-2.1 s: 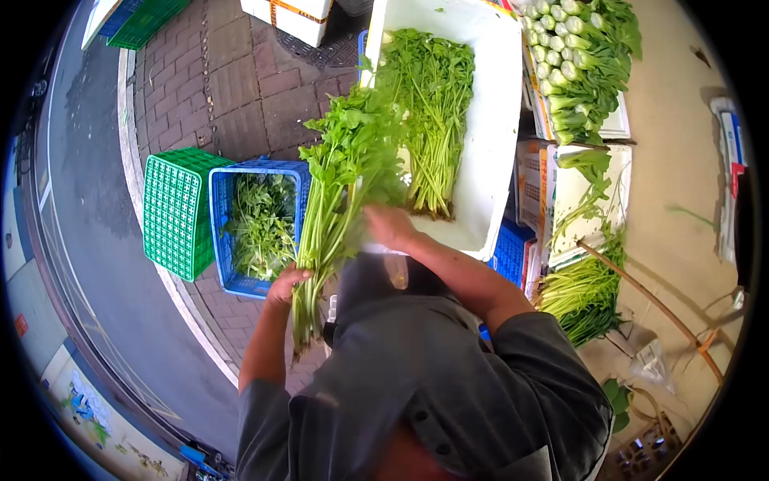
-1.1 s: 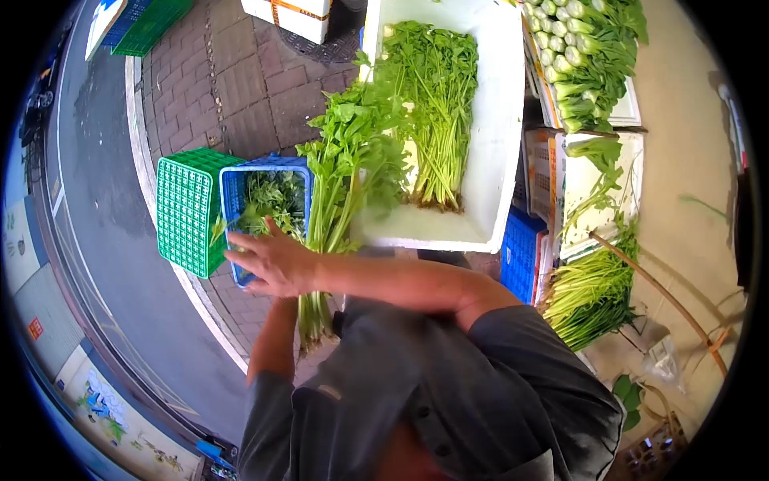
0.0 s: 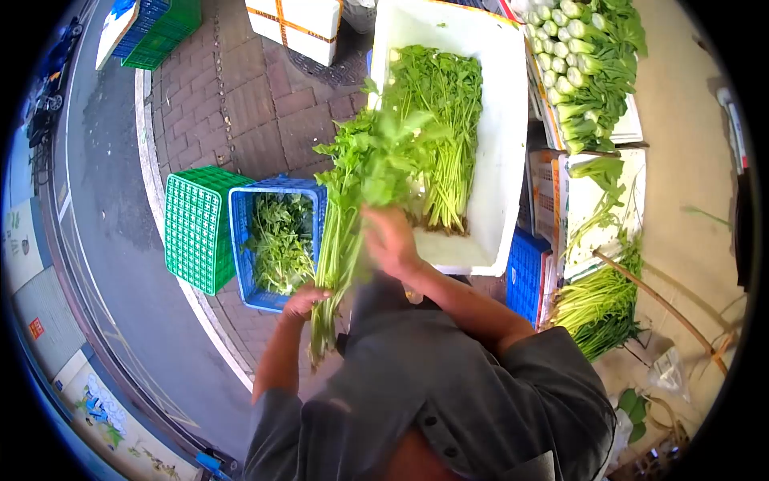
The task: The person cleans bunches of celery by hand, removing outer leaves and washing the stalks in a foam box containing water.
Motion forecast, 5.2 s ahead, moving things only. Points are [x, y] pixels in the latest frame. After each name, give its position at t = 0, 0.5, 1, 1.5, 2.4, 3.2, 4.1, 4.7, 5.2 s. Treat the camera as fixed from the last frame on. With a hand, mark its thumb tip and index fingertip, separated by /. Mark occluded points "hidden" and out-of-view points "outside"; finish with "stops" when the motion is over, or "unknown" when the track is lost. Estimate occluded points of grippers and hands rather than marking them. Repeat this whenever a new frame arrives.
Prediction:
large leafy celery bunch: [347, 221] [353, 220] [387, 231] [436, 176] [564, 167] [610, 221] [628, 391] [598, 293] [606, 301]
handful of celery leaves: hidden hidden hidden hidden [568, 103] [455, 92] [335, 277] [376, 293] [384, 295]
left hand: [326, 293]/[335, 287] [329, 299]/[337, 289] [383, 314]/[356, 295] [420, 282]/[403, 241] [590, 153]/[574, 151] [468, 102]/[466, 93] [351, 238]/[347, 237] [374, 295]/[365, 292] [385, 287]/[378, 288]
right hand: [367, 230]/[367, 211] [383, 242]/[393, 221] [379, 261]/[371, 261] [436, 202]/[415, 200] [550, 230]/[538, 198] [598, 271]/[587, 246] [620, 391]/[623, 382] [605, 290]/[606, 299] [599, 308]/[600, 314]

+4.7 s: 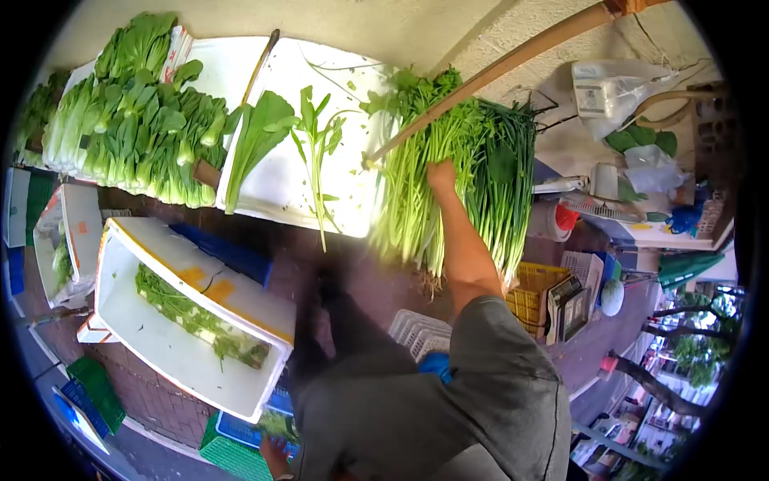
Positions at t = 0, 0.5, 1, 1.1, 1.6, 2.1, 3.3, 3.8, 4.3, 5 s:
large leafy celery bunch: [430, 168] [430, 178] [415, 184] stops
leafy celery bunch with roots: hidden hidden hidden hidden [203, 308] [217, 297] [198, 303] [178, 329] [185, 337] [179, 348]
left hand: [272, 432]/[273, 432] [270, 423]/[273, 424] [228, 417]/[228, 411] [221, 410]/[219, 404] [244, 365]/[246, 363] [244, 339]/[247, 341] [236, 337]/[241, 334] [206, 370]/[209, 362] [216, 382]/[219, 375] [204, 383]/[205, 375]
right hand: [426, 163]/[446, 158] [425, 203]/[444, 194] [415, 207]/[438, 200] [402, 216]/[421, 202] [249, 345]/[248, 340] [259, 323]/[264, 320] [221, 336]/[229, 328] [201, 356]/[203, 347] [220, 364]/[218, 347] [233, 393]/[228, 381]

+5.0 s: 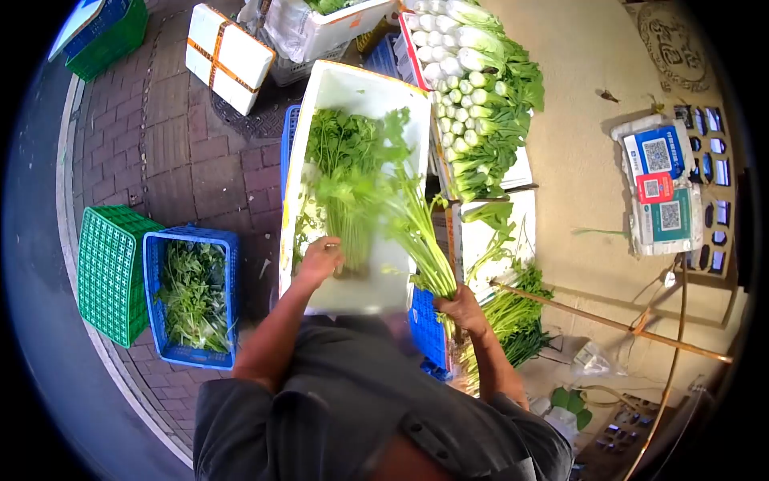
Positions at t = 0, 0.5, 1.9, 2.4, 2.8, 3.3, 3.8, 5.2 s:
leafy celery bunch with roots: [417, 228] [428, 246] [449, 266] [457, 260] [436, 258] [432, 254] [406, 245] [408, 248]
left hand: [337, 247]/[338, 243] [346, 229]/[345, 234] [377, 254]/[375, 243] [357, 264]/[359, 258] [324, 251]/[326, 245] [210, 262]/[195, 255] [306, 211]/[302, 202] [371, 253]/[377, 245]
right hand: [437, 302]/[437, 293] [442, 315]/[439, 301] [465, 333]/[456, 316] [472, 324]/[462, 307] [453, 321]/[447, 304] [460, 326]/[448, 307] [450, 318]/[449, 297] [462, 295]/[463, 275]

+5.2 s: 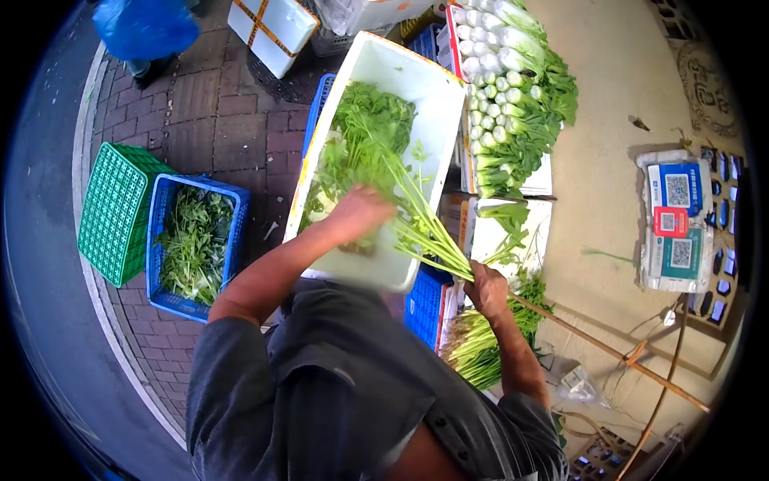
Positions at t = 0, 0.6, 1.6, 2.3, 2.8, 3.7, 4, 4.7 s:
leafy celery bunch with roots: [421, 226] [419, 228] [409, 238] [410, 251] [413, 256] [440, 256] stops
left hand: [383, 220]/[391, 213] [380, 247]/[384, 239] [364, 200]/[361, 192] [372, 236]/[374, 227] [370, 264]/[374, 259] [359, 224]/[366, 215] [397, 176]/[405, 165] [398, 217]/[400, 214]
right hand: [467, 283]/[472, 262] [469, 284]/[471, 269] [458, 292]/[461, 276] [457, 297]/[460, 283] [463, 298]/[465, 284] [475, 306]/[479, 289] stops

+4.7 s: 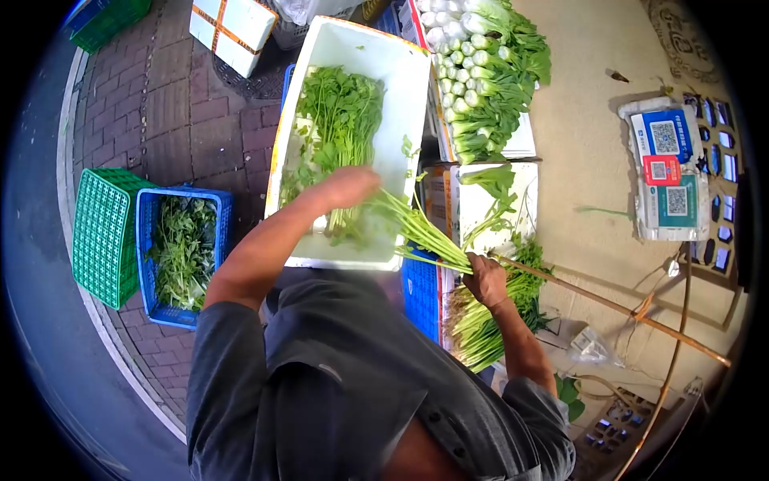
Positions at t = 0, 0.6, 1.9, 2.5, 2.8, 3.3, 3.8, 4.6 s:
leafy celery bunch with roots: [423, 228] [438, 214] [517, 280] [570, 350] [585, 357] [526, 311] [513, 308] [537, 328]
left hand: [372, 190]/[375, 187] [181, 122]/[186, 120] [206, 193]/[207, 207] [240, 207]/[238, 206] [229, 199]/[222, 199] [251, 202]/[243, 213] [257, 213]/[243, 214] [273, 206]/[263, 211]
right hand: [468, 275]/[469, 255] [466, 279]/[465, 270] [488, 325]/[486, 315] [542, 369]/[540, 365] [562, 370]/[559, 368] [493, 317]/[489, 323] [486, 311]/[476, 319] [518, 336]/[515, 336]

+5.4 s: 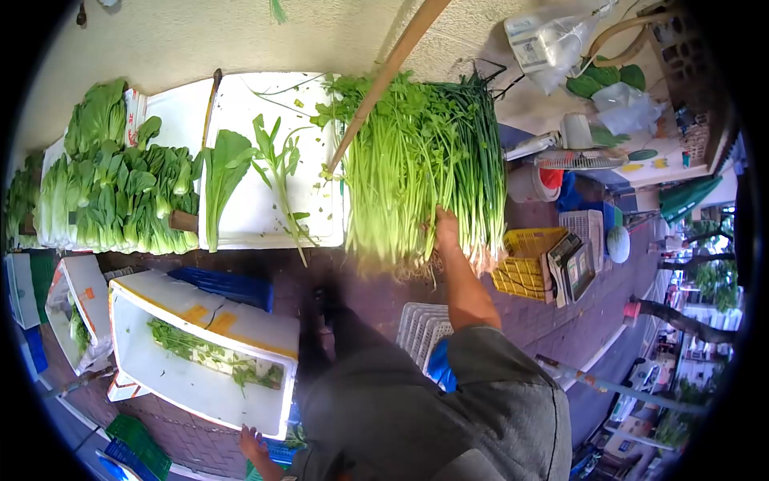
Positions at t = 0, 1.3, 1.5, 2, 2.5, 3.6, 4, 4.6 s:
leafy celery bunch with roots: [439, 174] [415, 172] stops
single thin celery stalk: hidden hidden hidden hidden [410, 206] [364, 265] [504, 161] [415, 166]
leafy celery sprig: hidden hidden hidden hidden hidden [284, 264] [195, 288] [207, 420]
left hand: [241, 427]/[244, 426] [238, 419]/[241, 418] [239, 415]/[242, 415] [228, 408]/[231, 407] [343, 267]/[342, 261] [262, 231]/[266, 236] [216, 307]/[234, 314] [219, 418]/[232, 418]
right hand: [439, 204]/[437, 206] [419, 208]/[419, 217] [431, 205]/[428, 213] [438, 207]/[433, 209] [409, 267]/[407, 270] [415, 294]/[413, 290] [479, 214]/[471, 218] [413, 213]/[420, 210]

